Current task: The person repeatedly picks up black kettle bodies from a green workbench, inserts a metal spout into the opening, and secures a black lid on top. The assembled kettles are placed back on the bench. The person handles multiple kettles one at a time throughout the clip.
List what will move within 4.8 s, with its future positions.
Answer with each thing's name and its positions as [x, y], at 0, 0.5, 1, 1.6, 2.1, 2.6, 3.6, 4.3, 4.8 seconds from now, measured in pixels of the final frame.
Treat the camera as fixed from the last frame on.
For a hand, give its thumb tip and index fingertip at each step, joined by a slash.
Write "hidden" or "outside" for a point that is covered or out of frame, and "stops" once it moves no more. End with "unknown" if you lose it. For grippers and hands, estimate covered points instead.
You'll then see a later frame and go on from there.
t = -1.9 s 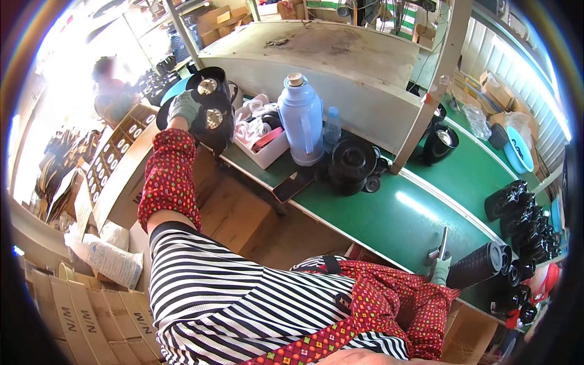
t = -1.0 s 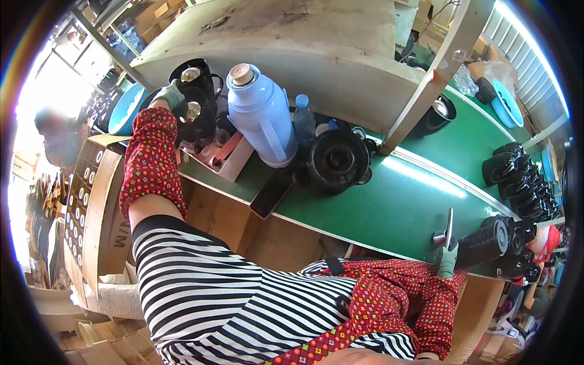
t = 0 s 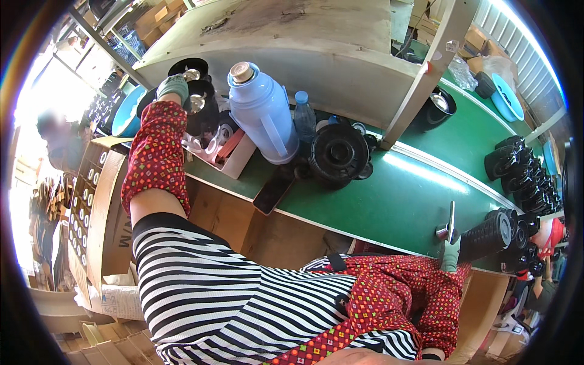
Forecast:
black kettle body: [435, 108] [435, 108] [435, 108] [435, 108] [435, 108] [435, 108] [453, 126] [462, 280] [449, 263]
black kettle body: [200, 107] [211, 110] [212, 117] [212, 117] [212, 117] [212, 117] hidden hidden hidden
black kettle body: [190, 73] [190, 73] [207, 82] [208, 78] [208, 78] [208, 78] hidden hidden hidden
black kettle body: [148, 103] [148, 103] [148, 103] [172, 120] [174, 116] [183, 107] hidden hidden hidden
left hand: [186, 97]/[180, 84] [198, 103]/[194, 91] [204, 96]/[203, 86] [144, 101]/[146, 104] [155, 112]/[160, 117] [153, 91]/[123, 92] [442, 140]/[448, 125] [448, 219]/[455, 196] [440, 258]/[451, 253]
right hand: [445, 240]/[451, 228] [446, 241]/[451, 228] [443, 236]/[448, 224] [444, 236]/[449, 224] [443, 237]/[448, 225] [439, 231]/[452, 221] [423, 227]/[439, 212] [476, 309]/[471, 284] [464, 274]/[469, 252]

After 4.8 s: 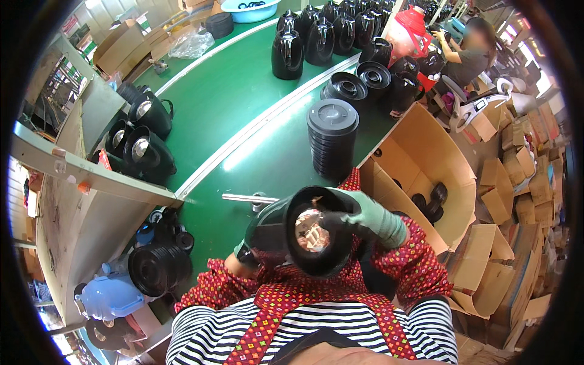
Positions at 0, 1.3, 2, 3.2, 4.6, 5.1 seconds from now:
black kettle body: [297, 233] [335, 239] [328, 221] [351, 231] [351, 237] [341, 241]
round black lid: [332, 116] [388, 240] [392, 227] [391, 231] [398, 236] [398, 246]
left hand: [294, 229]/[305, 204] [319, 234]/[336, 220] [315, 220]/[301, 180] [318, 218]/[318, 192] [318, 231]/[312, 201] [310, 234]/[313, 210]
right hand: [323, 223]/[311, 193] [382, 275]/[393, 208] [415, 240]/[409, 187] [401, 210]/[383, 190] [411, 237]/[401, 204] [386, 267]/[401, 221]

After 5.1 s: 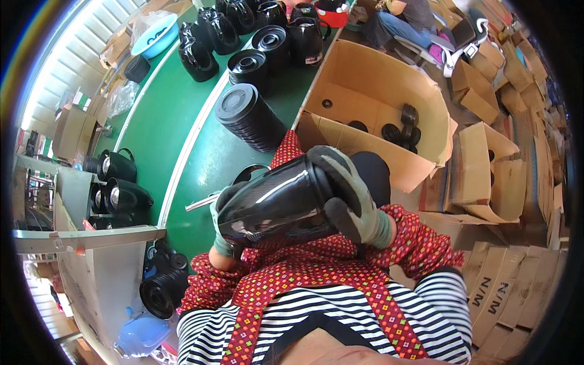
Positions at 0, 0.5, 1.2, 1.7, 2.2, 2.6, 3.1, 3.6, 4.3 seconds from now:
metal T-handle wrench: [203, 203] [203, 203] [203, 203] [203, 203] [203, 203] [203, 203] [218, 200] [292, 125] hidden
black kettle body: [276, 205] [282, 214] [294, 197] [294, 191] [285, 209] [308, 189] [336, 205] stops
round black lid: [327, 187] [342, 198] [356, 185] [357, 180] [333, 199] [360, 169] [333, 160] [329, 166] [329, 166]
left hand: [261, 209]/[256, 186] [260, 217]/[239, 188] [271, 208]/[253, 170] [239, 177]/[252, 164] [275, 193]/[299, 190] [292, 198]/[303, 181] [210, 216]/[203, 185] [251, 181]/[257, 146] [371, 205]/[385, 171]
right hand: [322, 215]/[316, 160] [331, 170]/[306, 173] [344, 179]/[333, 148] [357, 162]/[334, 142] [331, 250]/[311, 186] [351, 166]/[339, 140] [322, 172]/[310, 164] [333, 155]/[325, 129] [321, 166]/[314, 148]

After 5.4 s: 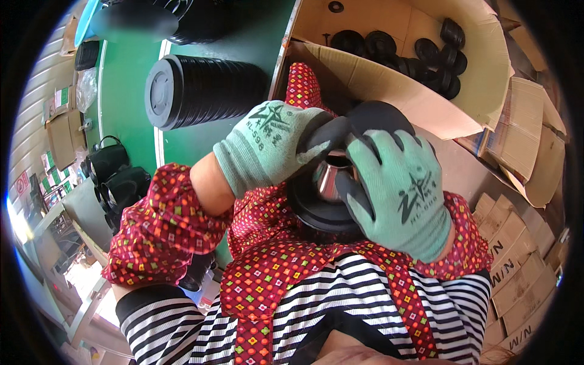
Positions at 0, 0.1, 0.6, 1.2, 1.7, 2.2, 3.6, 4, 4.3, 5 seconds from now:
metal T-handle wrench: [334, 172] [337, 167] [309, 131] [217, 167] [217, 167] [223, 163] hidden [218, 154] stops
black kettle body: [327, 228] [327, 228] [327, 228] [291, 165] [116, 141] [123, 39] [124, 31] stops
black kettle body: [126, 187] [126, 187] [126, 187] [126, 187] [126, 187] [126, 187] [155, 203] [221, 252] [231, 208] [207, 211]
round black lid: [321, 203] [321, 203] [321, 203] [307, 92] hidden hidden hidden hidden hidden hidden
round black lid: [162, 92] [162, 92] [162, 92] [162, 92] [162, 92] [162, 92] [162, 92] [162, 92] [207, 128] [212, 144]
left hand: [316, 148]/[329, 118] [320, 140]/[337, 114] [278, 124]/[284, 109] [249, 217]/[198, 177] [120, 165]/[123, 154] [121, 36]/[125, 45] [185, 225]/[166, 218] [236, 206]/[234, 174] [239, 198]/[241, 167] [231, 209]/[234, 177]
right hand: [354, 188]/[352, 140] [356, 194]/[355, 140] [363, 214]/[359, 171] [361, 98]/[312, 90] [242, 162]/[224, 144] [249, 159]/[231, 146] [156, 186]/[177, 166] [221, 257]/[215, 191] [183, 179]/[168, 139] [198, 204]/[160, 129]

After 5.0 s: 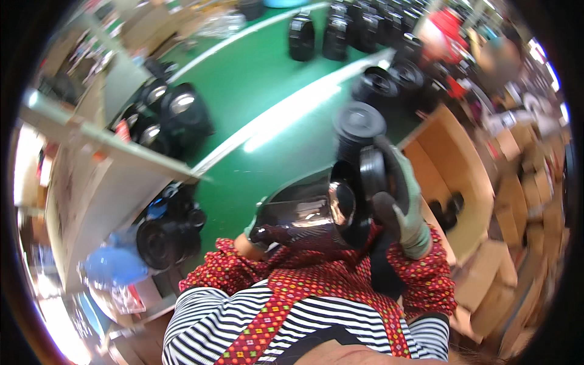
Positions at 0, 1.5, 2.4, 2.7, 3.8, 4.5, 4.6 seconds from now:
black kettle body: [308, 212] [386, 249] [382, 251] [378, 247] [370, 247] [408, 246] [409, 237]
round black lid: [374, 175] [409, 250] [414, 259] [416, 259] [411, 266] [443, 255] [439, 253]
left hand: [320, 226]/[335, 206] [342, 217]/[344, 184] [347, 224]/[358, 202] [337, 233]/[349, 204] [352, 216]/[363, 215] [363, 237]/[368, 211] [368, 253]/[376, 208]
right hand: [374, 196]/[384, 142] [448, 219]/[403, 198] [416, 254]/[403, 212] [427, 279]/[429, 224] [401, 286]/[419, 229] [444, 241]/[434, 220] [444, 239]/[435, 219]

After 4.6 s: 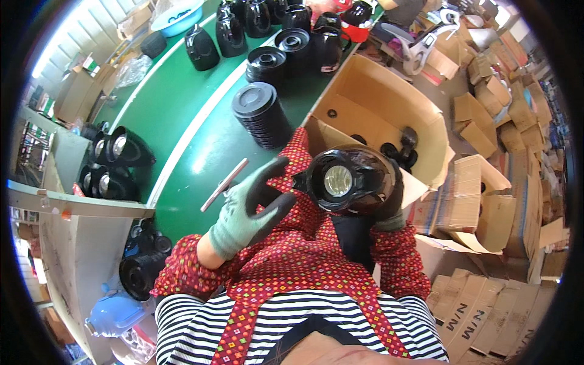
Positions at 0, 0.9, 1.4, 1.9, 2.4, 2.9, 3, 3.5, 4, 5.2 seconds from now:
metal T-handle wrench: [225, 185] [230, 183] [320, 139] [344, 137] [345, 138] [341, 137] [339, 138] [344, 136] [219, 180] [234, 173]
black kettle body: [349, 180] [326, 214] [333, 192] [333, 192] [333, 192] [333, 192] [333, 192] [333, 192] [328, 206] [349, 191]
round black lid: [391, 183] [329, 179] [343, 160] [343, 160] [343, 160] [343, 160] [343, 160] [343, 160] [333, 176] [359, 158]
left hand: [293, 206]/[283, 162] [222, 203]/[221, 178] [296, 170]/[314, 127] [374, 200]/[384, 182] [311, 145]/[310, 167] [316, 171]/[326, 153] [311, 170]/[324, 156] [315, 153]/[319, 145] [211, 192]/[206, 193] [336, 223]/[323, 155]
right hand: [390, 167]/[372, 153] [318, 174]/[308, 169] [328, 136]/[319, 118] [324, 163]/[318, 149] [333, 184]/[337, 160] [332, 178]/[339, 147] [337, 175]/[340, 143] [342, 175]/[346, 140] [321, 206]/[327, 171] [350, 193]/[368, 162]

